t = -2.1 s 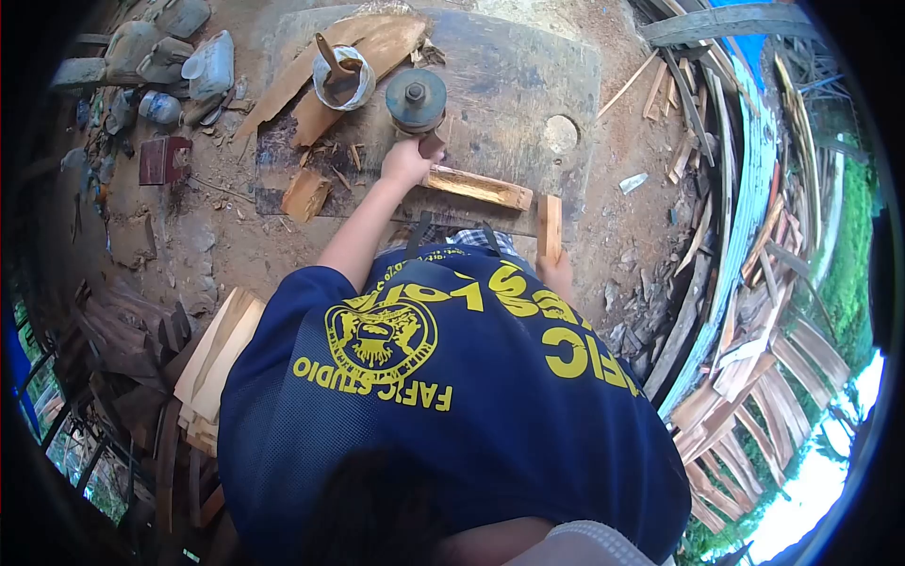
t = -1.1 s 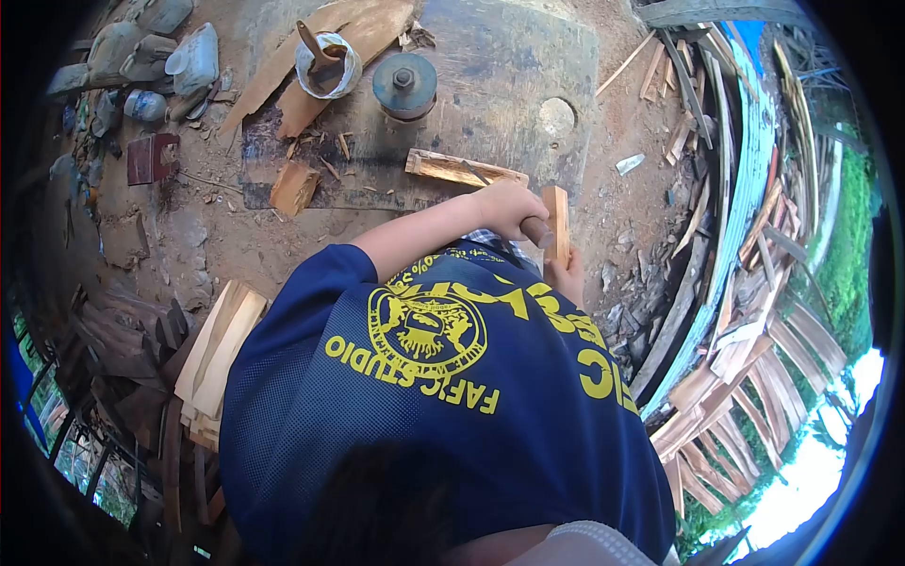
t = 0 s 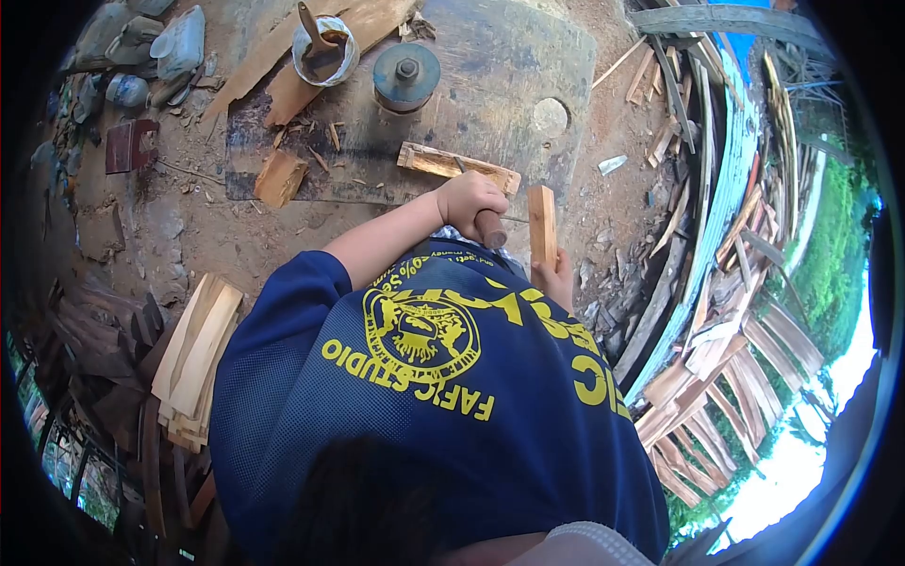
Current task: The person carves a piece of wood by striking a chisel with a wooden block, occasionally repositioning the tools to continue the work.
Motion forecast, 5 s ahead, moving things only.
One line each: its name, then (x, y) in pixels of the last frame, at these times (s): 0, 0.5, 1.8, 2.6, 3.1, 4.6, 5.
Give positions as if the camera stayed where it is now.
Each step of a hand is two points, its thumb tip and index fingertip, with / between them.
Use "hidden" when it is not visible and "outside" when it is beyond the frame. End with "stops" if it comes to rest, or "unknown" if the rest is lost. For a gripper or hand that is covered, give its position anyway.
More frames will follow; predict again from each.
wooden-handled chisel: (481, 214) (475, 209) (487, 191) (481, 183) (483, 185) (464, 222) (476, 211)
solid rectangular wooden mallet block: (542, 228) (550, 222) (530, 212) (729, 247) (745, 301) (563, 252) (573, 256)
left hand: (487, 235)/(489, 216) (485, 232)/(481, 210) (499, 209)/(511, 189) (493, 205)/(492, 186) (493, 205)/(491, 187) (465, 254)/(473, 245) (479, 237)/(482, 219)
right hand: (537, 264)/(546, 248) (545, 253)/(556, 236) (520, 267)/(537, 227) (625, 276)/(644, 238) (669, 295)/(666, 253) (541, 272)/(549, 263) (547, 284)/(560, 272)

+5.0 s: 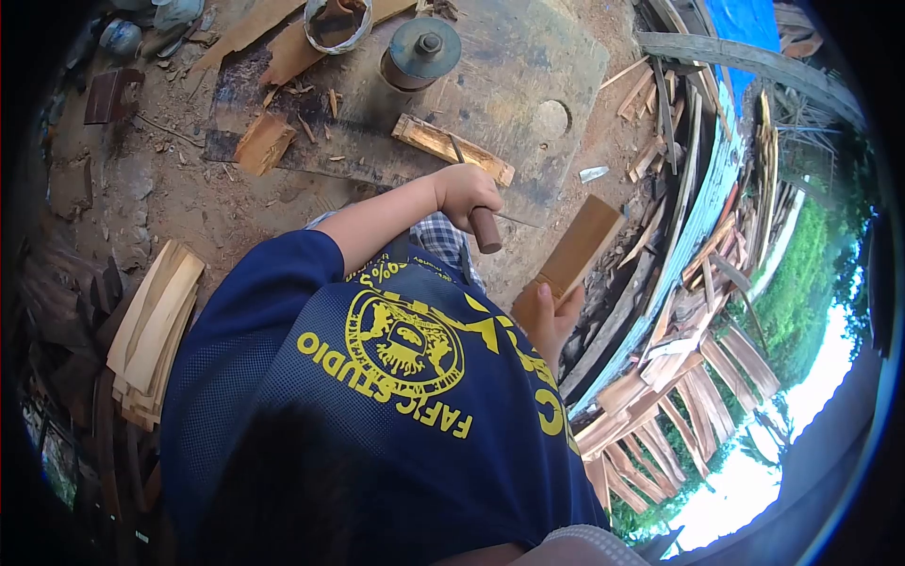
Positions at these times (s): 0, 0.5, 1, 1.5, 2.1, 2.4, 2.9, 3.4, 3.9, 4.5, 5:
wooden-handled chisel: (474, 202) (479, 192) (487, 187) (494, 184) (491, 185) (494, 182) (489, 185) (491, 162) (501, 172) (480, 150) (367, 113)
solid rectangular wooden mallet block: (571, 260) (670, 397) (624, 326) (536, 216) (604, 219) (539, 215) (538, 216) (662, 276) (610, 222) (601, 212) (558, 217)
hollowed-out wooden workpiece: (452, 149) (452, 149) (452, 149) (452, 149) (452, 149) (452, 149) (452, 149) (435, 121) (448, 139) (459, 147) (459, 147)
left hand: (472, 229)/(479, 211) (483, 220)/(485, 200) (494, 215)/(494, 192) (499, 206)/(500, 187) (498, 209)/(501, 191) (502, 207)/(507, 189) (497, 210)/(498, 192) (504, 189)/(501, 167) (521, 194)/(517, 179) (504, 165)/(496, 155) (390, 98)/(382, 101)
right hand: (543, 286)/(556, 275) (622, 345)/(616, 298) (555, 276)/(570, 252) (506, 245)/(531, 228) (565, 268)/(588, 246) (515, 241)/(541, 230) (510, 243)/(532, 231) (605, 263)/(615, 246) (590, 265)/(606, 255) (588, 241)/(604, 235) (547, 251)/(566, 249)

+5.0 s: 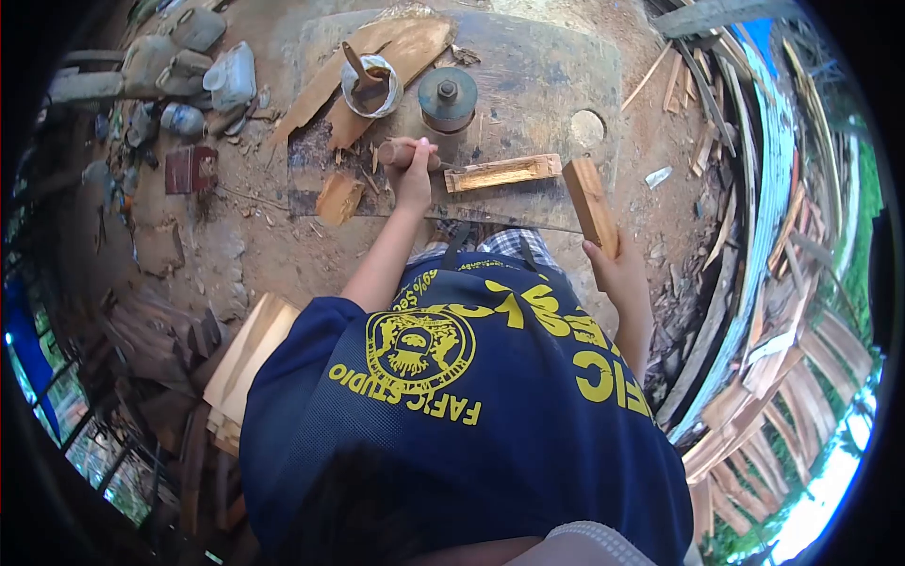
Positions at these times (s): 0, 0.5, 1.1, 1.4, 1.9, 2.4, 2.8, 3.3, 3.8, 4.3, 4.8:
wooden-handled chisel: (410, 157) (430, 174) (508, 154) (589, 174) (583, 170) (575, 164) (575, 161) (566, 144) (568, 145) (562, 148) (558, 160)
solid rectangular wooden mallet block: (593, 212) (579, 213) (624, 201) (640, 196) (633, 194) (630, 189) (633, 185) (773, 211) (764, 180) (763, 166) (684, 158)
left hand: (425, 142)/(420, 145) (452, 160)/(442, 164) (531, 152)/(521, 143) (604, 184)/(611, 164) (600, 179)/(601, 163) (594, 170)/(593, 155) (593, 167)/(591, 152) (590, 141)/(576, 137) (592, 138)/(578, 138) (590, 143)/(577, 140) (576, 159)/(572, 154)
right hand: (588, 245)/(609, 241) (577, 253)/(598, 248) (631, 233)/(644, 220) (644, 226)/(658, 215) (636, 224)/(650, 217) (634, 219)/(648, 212) (637, 213)/(650, 209) (761, 212)/(743, 178) (738, 176)/(735, 161) (752, 165)/(735, 148) (659, 172)/(666, 160)

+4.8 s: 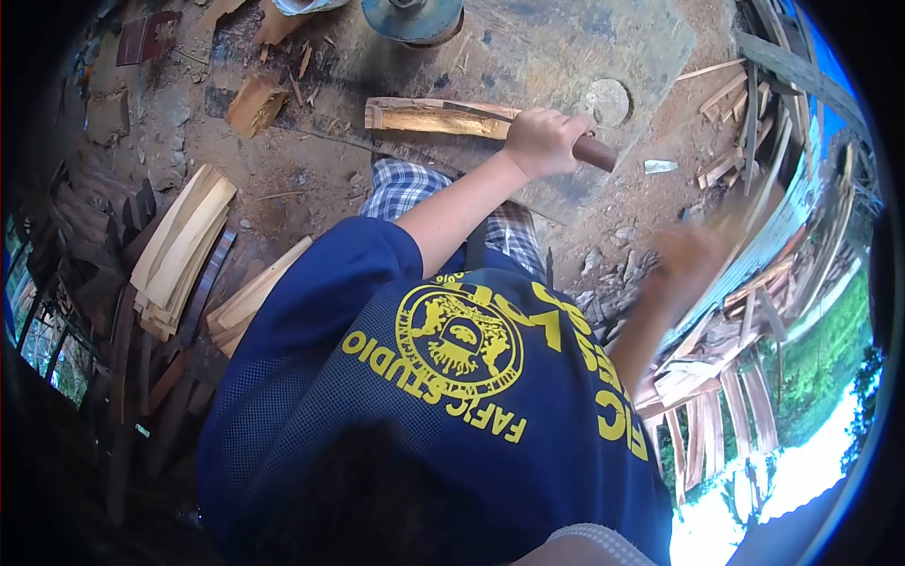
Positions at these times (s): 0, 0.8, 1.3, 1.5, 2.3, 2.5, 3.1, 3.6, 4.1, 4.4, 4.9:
wooden-handled chisel: (549, 137) (446, 105) (398, 98) (411, 98) (520, 158) (524, 154) (533, 139) (520, 129) (498, 127) (483, 124) (556, 134)
solid rectangular wooden mallet block: (714, 238) (648, 230) (643, 228) (633, 226) (650, 244) (658, 254) (757, 281) (759, 257) (782, 258) (582, 166) (816, 358)
left hand: (575, 147)/(571, 139) (462, 115)/(438, 102) (425, 107)/(402, 99) (431, 110)/(404, 102) (542, 169)/(545, 156) (552, 172)/(555, 159) (562, 150)/(560, 140) (550, 136)/(544, 128) (533, 128)/(526, 123) (519, 126)/(514, 121) (588, 148)/(587, 143)
right hand: (673, 232)/(691, 220) (643, 251)/(640, 242) (633, 249)/(633, 240) (625, 250)/(626, 240) (639, 267)/(640, 254) (651, 273)/(651, 262) (737, 293)/(728, 267) (733, 253)/(727, 238) (762, 253)/(750, 234) (576, 191)/(577, 183) (789, 358)/(791, 349)

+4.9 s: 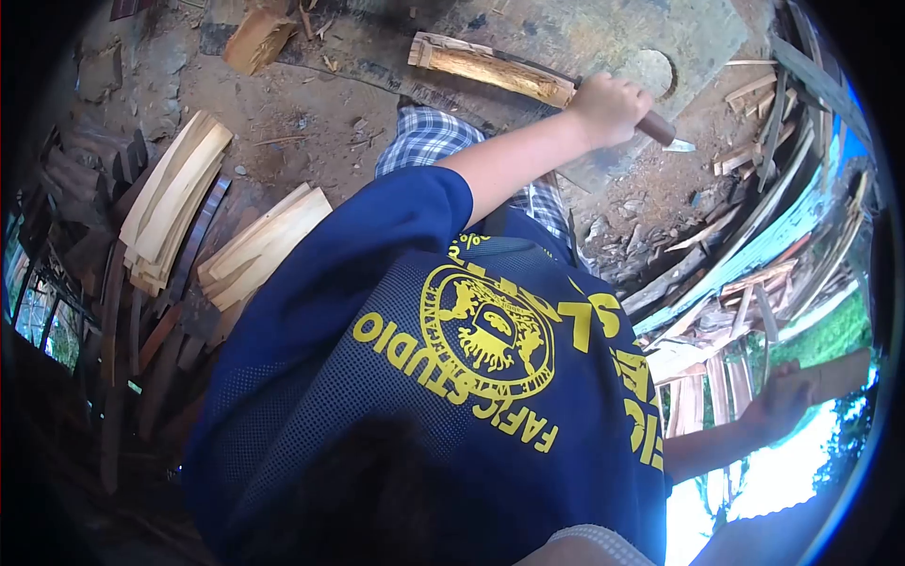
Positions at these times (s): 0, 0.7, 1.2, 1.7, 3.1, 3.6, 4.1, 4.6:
wooden-handled chisel: (602, 96) (582, 88) (598, 78) (610, 98) (588, 108) (587, 101) (581, 106) (595, 139)
solid rectangular wooden mallet block: (823, 379) (653, 145) (768, 309) (745, 182) (725, 156) (699, 108) (683, 139) (710, 172)
left hand: (635, 117)/(635, 112) (618, 113)/(615, 97) (631, 94)/(628, 80) (631, 121)/(638, 102) (454, 90)/(446, 46) (467, 72)/(455, 52) (478, 58)/(470, 52) (467, 63)/(467, 53)
right hand: (800, 373)/(801, 364) (668, 180)/(664, 175) (768, 311)/(761, 292) (727, 203)/(715, 162) (703, 167)/(690, 134) (696, 127)/(668, 117) (699, 138)/(670, 123) (712, 186)/(686, 164)

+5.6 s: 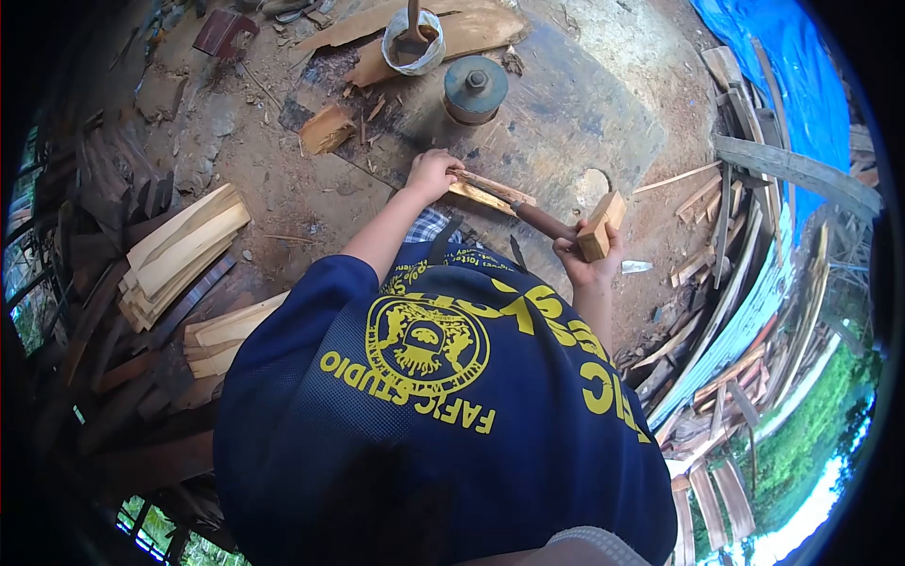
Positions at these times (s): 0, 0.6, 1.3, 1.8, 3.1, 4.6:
solid rectangular wooden mallet block: (601, 225) (603, 227) (607, 206) (596, 215) (600, 183) (593, 218)
left hand: (454, 179)/(460, 166) (453, 179)/(460, 167) (457, 180)/(459, 167) (457, 181)/(458, 170) (455, 179)/(459, 168) (491, 368)/(524, 135)
right hand: (610, 225)/(590, 219) (613, 226)/(592, 219) (608, 217)/(590, 211) (597, 216)/(584, 214) (591, 180)/(587, 182) (590, 218)/(581, 217)

